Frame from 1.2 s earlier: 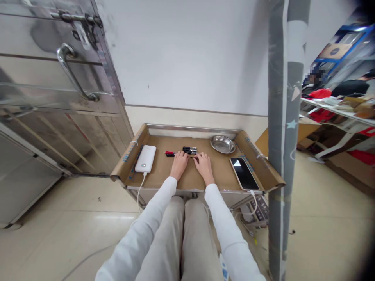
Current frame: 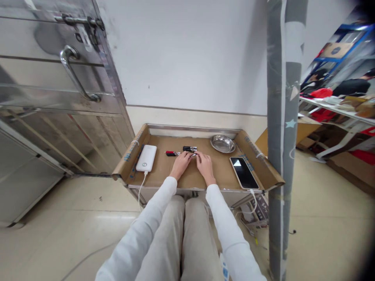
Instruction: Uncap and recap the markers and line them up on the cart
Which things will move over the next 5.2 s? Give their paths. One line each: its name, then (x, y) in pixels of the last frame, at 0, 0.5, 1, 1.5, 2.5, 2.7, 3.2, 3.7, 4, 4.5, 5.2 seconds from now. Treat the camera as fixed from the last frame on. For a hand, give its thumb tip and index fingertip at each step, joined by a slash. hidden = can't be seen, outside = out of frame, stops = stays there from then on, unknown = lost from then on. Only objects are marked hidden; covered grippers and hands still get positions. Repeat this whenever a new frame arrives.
black-capped marker: (192, 155) (175, 158) (173, 156) stops
black-capped marker: (190, 149) (190, 149) (190, 149) (190, 149) (191, 150) (192, 152) (195, 156) (178, 156) (173, 158) stops
left hand: (191, 157)/(192, 154) (178, 158)/(179, 156) (179, 159)/(181, 155) (180, 157)/(181, 155) (191, 155)/(193, 153) (189, 156)/(194, 151) (194, 159)/(192, 158) (184, 156)/(181, 155) (179, 158)/(179, 156) (188, 157)/(189, 154) (189, 155)/(194, 153)

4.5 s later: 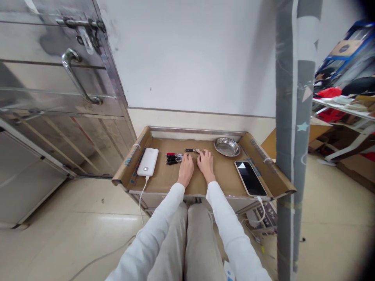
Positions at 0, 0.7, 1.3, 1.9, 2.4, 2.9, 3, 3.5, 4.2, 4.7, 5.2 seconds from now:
black-capped marker: (193, 151) (193, 151) (199, 158) (190, 157) (177, 162) (173, 166) (173, 166) (173, 166) (177, 165) (196, 159) (197, 157)
left hand: (190, 161)/(192, 158) (192, 159)/(197, 156) (198, 159)/(200, 157) (192, 160)/(194, 156) (179, 165)/(180, 162) (192, 165)/(193, 166) (192, 166)/(194, 166) (192, 166)/(194, 166) (181, 167)/(179, 166) (197, 161)/(196, 156) (194, 158)/(192, 152)
right hand: (201, 157)/(198, 152) (199, 158)/(195, 158) (206, 160)/(201, 158) (198, 167)/(194, 154) (200, 165)/(200, 156) (201, 165)/(197, 160) (201, 165)/(197, 160) (200, 165)/(197, 160) (199, 165)/(197, 155) (201, 162)/(197, 159) (201, 161)/(197, 158)

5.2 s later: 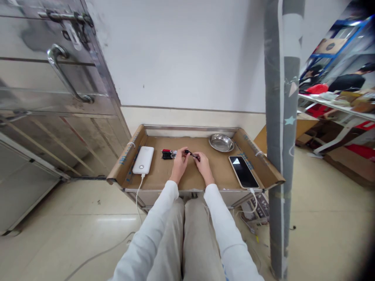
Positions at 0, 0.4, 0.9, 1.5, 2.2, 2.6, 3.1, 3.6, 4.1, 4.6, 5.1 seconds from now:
black-capped marker: (169, 158) (169, 158) (169, 158) (169, 158) (169, 158) (169, 158) (174, 159) (172, 157) (189, 156) (192, 154) (190, 162)
left hand: (189, 154)/(187, 149) (185, 153)/(184, 148) (184, 152)/(183, 150) (184, 155)/(187, 154) (186, 155)/(185, 153) (185, 154)/(185, 149) (174, 162)/(174, 159) (178, 159)/(177, 157) (190, 156)/(187, 150) (188, 150)/(186, 146) (186, 161)/(184, 159)

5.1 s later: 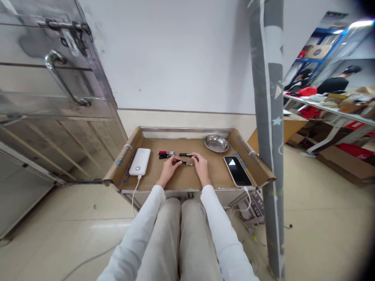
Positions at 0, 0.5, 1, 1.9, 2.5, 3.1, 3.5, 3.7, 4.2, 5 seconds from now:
black-capped marker: (166, 158) (166, 158) (166, 158) (166, 158) (166, 158) (166, 158) (166, 158) (166, 158) (167, 157) (185, 159)
left hand: (182, 162)/(180, 160) (182, 158)/(184, 156) (179, 159)/(183, 156) (186, 164)/(191, 161) (184, 162)/(187, 159) (185, 160)/(186, 160) (184, 160)/(183, 160) (183, 159)/(183, 159) (169, 159)/(168, 156) (186, 162)/(187, 159)
right hand: (194, 156)/(191, 154) (190, 159)/(188, 158) (190, 160)/(186, 157) (196, 159)/(190, 158) (193, 160)/(192, 160) (194, 160)/(192, 159) (194, 160)/(191, 160) (194, 161)/(190, 160) (192, 162)/(187, 159) (189, 163)/(186, 159)

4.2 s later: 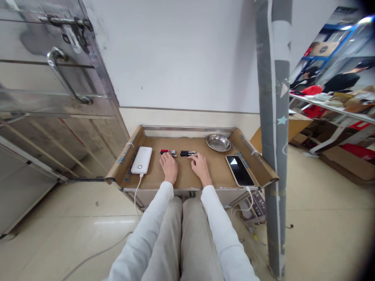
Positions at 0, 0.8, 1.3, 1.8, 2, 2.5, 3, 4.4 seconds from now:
black-capped marker: (169, 156) (187, 158) stops
left hand: (170, 158)/(170, 155) (188, 161)/(189, 158) (185, 159)/(184, 153) (182, 156)/(183, 151) (179, 155)/(180, 150) (179, 155)/(179, 151) (186, 162)/(186, 161) (173, 157)/(173, 152)

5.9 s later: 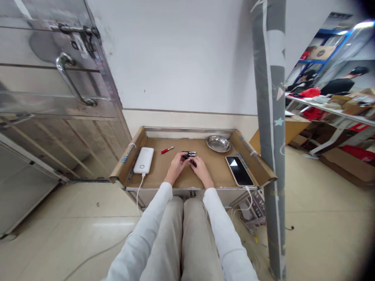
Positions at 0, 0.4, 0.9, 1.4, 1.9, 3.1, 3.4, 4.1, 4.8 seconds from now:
red-capped marker: (168, 150) (168, 150) (168, 150) (168, 150) (168, 150) (168, 150) (169, 149) (188, 155) (189, 158)
left hand: (188, 160)/(186, 154) (185, 157)/(186, 150) (181, 155)/(181, 152) (188, 163)/(187, 162) (185, 160)/(185, 160) (180, 157)/(181, 157) (175, 157)/(173, 149) (184, 159)/(186, 155) (187, 161)/(187, 154)
right hand: (191, 163)/(187, 159) (191, 162)/(188, 160) (192, 161)/(190, 160) (195, 159)/(192, 156) (191, 162)/(190, 161) (196, 163)/(192, 163) (195, 164)/(190, 164) (196, 160)/(195, 151) (192, 164)/(188, 160)

